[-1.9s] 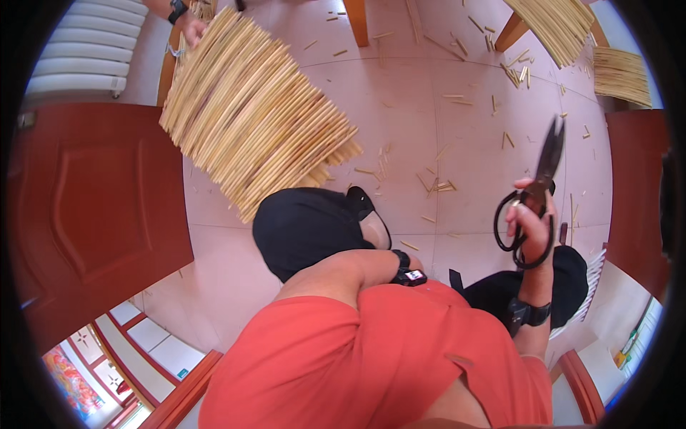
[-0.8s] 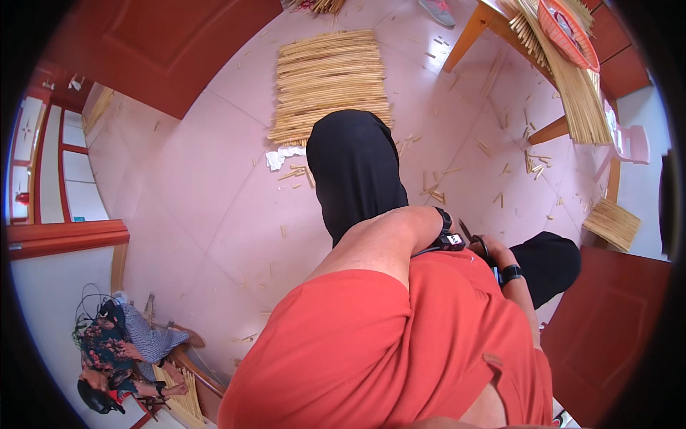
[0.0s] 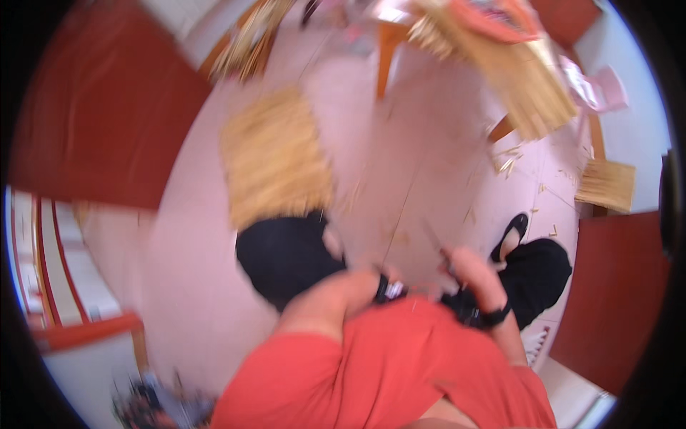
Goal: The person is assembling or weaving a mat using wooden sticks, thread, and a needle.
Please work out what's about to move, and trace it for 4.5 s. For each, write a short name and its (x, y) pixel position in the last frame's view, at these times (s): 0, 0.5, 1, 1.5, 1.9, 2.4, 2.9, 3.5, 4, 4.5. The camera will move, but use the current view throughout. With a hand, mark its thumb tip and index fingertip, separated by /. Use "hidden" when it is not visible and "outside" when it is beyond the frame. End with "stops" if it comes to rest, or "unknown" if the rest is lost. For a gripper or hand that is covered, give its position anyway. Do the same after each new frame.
black-handled scissors: (443, 253) (468, 238) (498, 221) (518, 241) (499, 238) (525, 200) (545, 170) (597, 94) (555, 46) (522, 18)
left hand: (410, 292)/(412, 288) (423, 294)/(422, 295) (445, 264)/(446, 269) (487, 271)/(481, 274) (500, 269)/(493, 277) (519, 247)/(514, 256) (537, 219)/(534, 227) (538, 224)/(533, 230) (541, 197)/(538, 204) (545, 181)/(542, 186)
right hand: (442, 268)/(445, 260) (468, 249)/(466, 242) (493, 229)/(491, 227) (514, 248)/(513, 247) (510, 242)/(504, 248) (529, 210)/(528, 210) (538, 178)/(536, 175) (588, 96)/(575, 91) (550, 56)/(542, 52) (517, 28)/(513, 25)

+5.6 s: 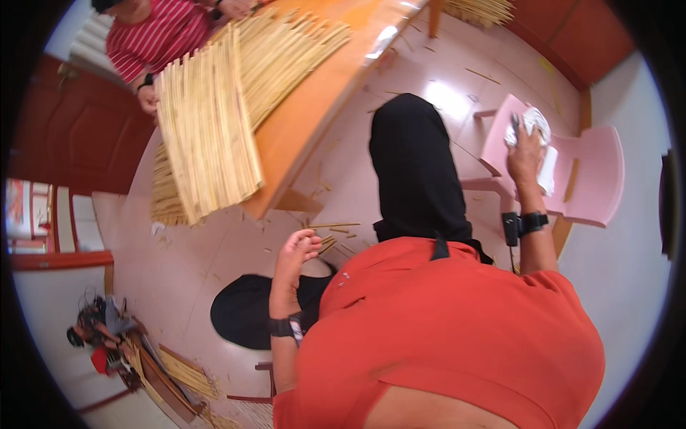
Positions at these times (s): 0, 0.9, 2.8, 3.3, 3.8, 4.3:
left hand: (302, 237)/(306, 230) (278, 196)/(252, 173) (234, 248)/(235, 236) (245, 239)/(247, 231) (260, 237)/(259, 232) (218, 208)/(198, 189)
right hand: (513, 142)/(522, 125) (284, 154)/(269, 152) (290, 156)/(236, 184) (290, 164)/(246, 190) (282, 195)/(253, 207) (310, 158)/(305, 159)

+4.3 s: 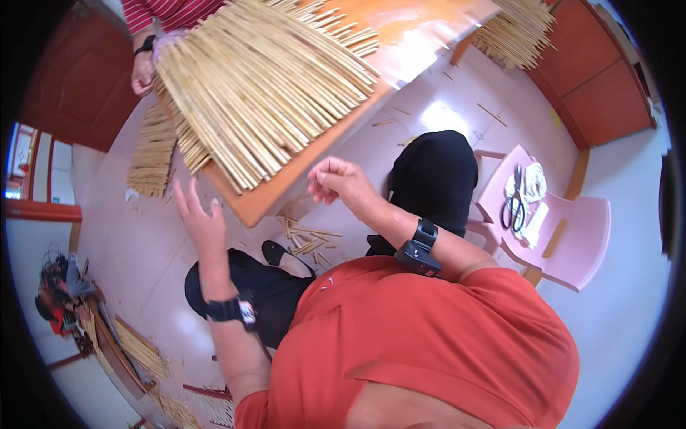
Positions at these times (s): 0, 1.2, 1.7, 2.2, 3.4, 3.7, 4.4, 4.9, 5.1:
stick mat with fairly even ends: (263, 91) (264, 111) (271, 103) (260, 101) (222, 124) (241, 103) (499, 41) (490, 45) (487, 51)
stick mat with jagged ends: (327, 30) (327, 30) (327, 30) (327, 30) (327, 30) (327, 30) (327, 30) (267, 93) (264, 83)
left hand: (211, 203)/(193, 180) (216, 177)/(192, 158) (207, 152)/(210, 139) (193, 151)/(190, 129) (195, 160)/(191, 148) (197, 151)/(184, 139) (278, 173)/(260, 141) (277, 171)/(260, 141) (261, 160)/(255, 138)
right hand: (319, 176)/(313, 175) (355, 71)/(371, 74) (359, 58)/(369, 64) (333, 85)/(322, 74) (239, 187)/(221, 181) (291, 119)/(270, 114) (480, 71)/(475, 47) (494, 74)/(490, 51) (496, 75)/(491, 51)

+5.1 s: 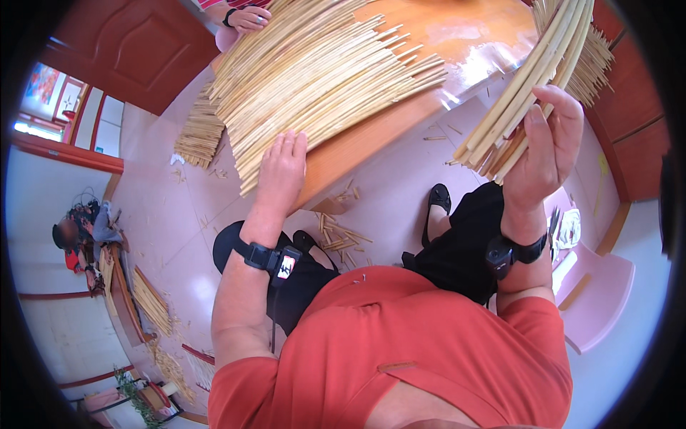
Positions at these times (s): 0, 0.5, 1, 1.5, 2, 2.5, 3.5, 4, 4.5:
stick mat with fairly even ends: (534, 86) (535, 73) (500, 65) (493, 68) (497, 84) (519, 87) (479, 80) (318, 69) (328, 77)
stick mat with jagged ends: (316, 84) (219, 24) (146, 94) (156, 111) (174, 52) (330, 69) (388, 28) stops
left hand: (305, 154)/(303, 133) (182, 119)/(178, 110) (141, 149)/(130, 138) (147, 155)/(136, 142) (154, 106)/(144, 92) (319, 136)/(315, 114) (380, 155)/(395, 138) (284, 137)/(284, 135) (268, 131)/(250, 109)
right hand: (539, 112)/(537, 87) (532, 117)/(530, 97) (508, 107)/(501, 88) (505, 101)/(496, 81) (508, 116)/(500, 95) (526, 127)/(523, 108) (578, 264)/(608, 244) (409, 76)/(393, 58) (422, 72)/(415, 57)

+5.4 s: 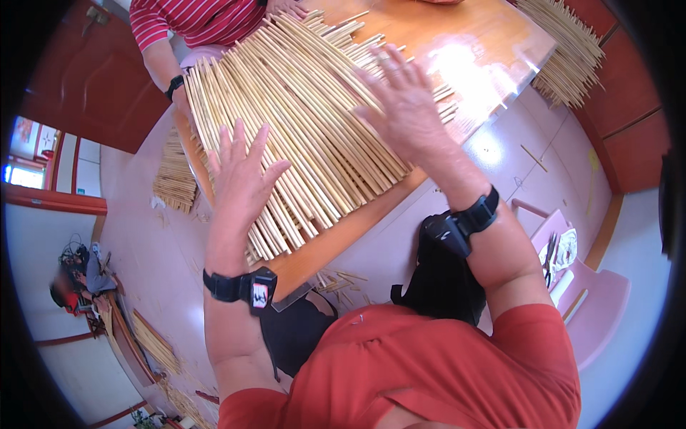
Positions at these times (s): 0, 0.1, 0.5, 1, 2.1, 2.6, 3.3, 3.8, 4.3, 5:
stick mat with fairly even ends: (295, 134) (293, 135) (293, 135) (300, 120) (294, 125) (304, 129) (297, 141) (305, 139) (306, 146) (294, 133)
left hand: (286, 163)/(260, 129) (278, 157)/(256, 124) (279, 147)/(255, 121) (298, 121)/(265, 103) unknown
right hand: (357, 106)/(361, 70) (326, 123)/(327, 77) (316, 140)/(317, 102) (327, 131)/(329, 95) (321, 130)/(325, 89) (317, 140)/(323, 100) (320, 130)/(323, 90) (318, 124)/(312, 85) (314, 149)/(309, 112) (303, 195)/(287, 153)

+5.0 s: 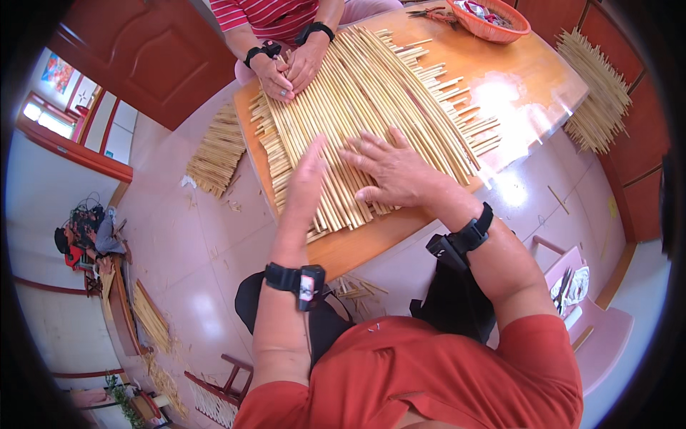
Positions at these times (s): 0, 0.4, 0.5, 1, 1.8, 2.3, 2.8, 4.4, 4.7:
stick mat with fairly even ends: (359, 129) (358, 147) (361, 148) (362, 153) (366, 149) (383, 137) (360, 134) (363, 128) (359, 129)
left hand: (328, 164)/(322, 138) (289, 157)/(273, 138) (290, 155)/(273, 139) (312, 168)/(301, 145) (341, 132)/(336, 110) unknown
right hand: (358, 185)/(349, 145) (356, 180)/(340, 153) (357, 182)/(341, 155) (359, 189)/(343, 161) (388, 194)/(377, 195) (368, 211)/(369, 207) (373, 190)/(368, 182) (388, 157)/(393, 119) (393, 159)/(396, 121)

